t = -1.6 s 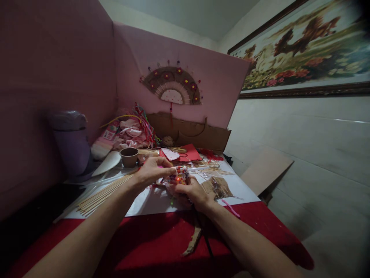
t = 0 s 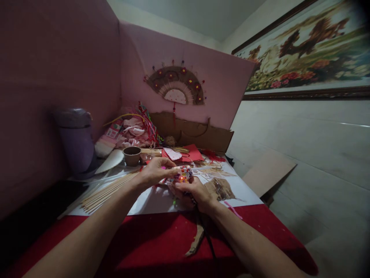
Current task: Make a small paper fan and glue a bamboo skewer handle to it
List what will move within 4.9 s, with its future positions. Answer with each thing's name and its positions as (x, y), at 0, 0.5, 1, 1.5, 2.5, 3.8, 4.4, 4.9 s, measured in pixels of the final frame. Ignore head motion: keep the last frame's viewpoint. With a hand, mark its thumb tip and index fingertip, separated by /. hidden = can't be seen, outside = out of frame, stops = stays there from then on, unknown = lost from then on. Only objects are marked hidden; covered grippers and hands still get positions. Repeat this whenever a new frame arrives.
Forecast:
left hand: (180, 169)/(177, 171) (178, 173)/(175, 172) (176, 175)/(174, 174) (180, 172)/(176, 173) (179, 174)/(173, 173) (174, 178)/(174, 174) (178, 174)/(174, 173) (178, 173)/(175, 175)

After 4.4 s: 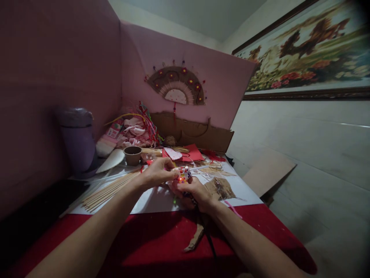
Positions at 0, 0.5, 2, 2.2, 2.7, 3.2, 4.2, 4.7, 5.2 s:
left hand: (179, 173)/(174, 172) (179, 173)/(176, 175) (180, 172)/(175, 172) (176, 172)/(175, 172) (179, 174)/(176, 172) (180, 173)/(177, 172) (173, 177)/(176, 174) (178, 177)/(176, 171) (173, 179)/(175, 174)

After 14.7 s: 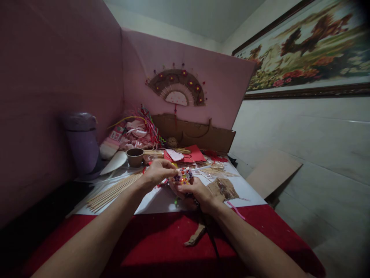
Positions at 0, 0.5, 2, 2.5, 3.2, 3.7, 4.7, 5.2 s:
left hand: (180, 172)/(177, 172) (176, 171)/(179, 173) (175, 173)/(178, 172) (179, 175)/(180, 172) (180, 176)/(180, 171) (179, 178)/(180, 172) stops

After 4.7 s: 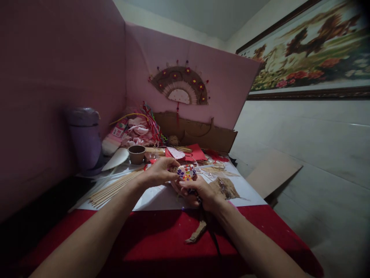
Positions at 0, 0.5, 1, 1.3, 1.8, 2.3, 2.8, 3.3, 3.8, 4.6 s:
left hand: (179, 177)/(181, 170) (178, 176)/(181, 171) (178, 178)/(181, 171) (175, 179)/(181, 173) (179, 170)/(182, 170) (175, 168)/(176, 171) (175, 168)/(175, 170) (176, 169)/(175, 170) (182, 168)/(183, 168) (180, 168)/(181, 167)
right hand: (181, 184)/(183, 188) (181, 185)/(183, 188) (182, 183)/(185, 189) (181, 186)/(182, 188) (181, 184)/(182, 187) (179, 186)/(181, 188) (178, 186)/(176, 184) (178, 189)/(179, 186) (181, 183)/(182, 185) (181, 184)/(182, 186)

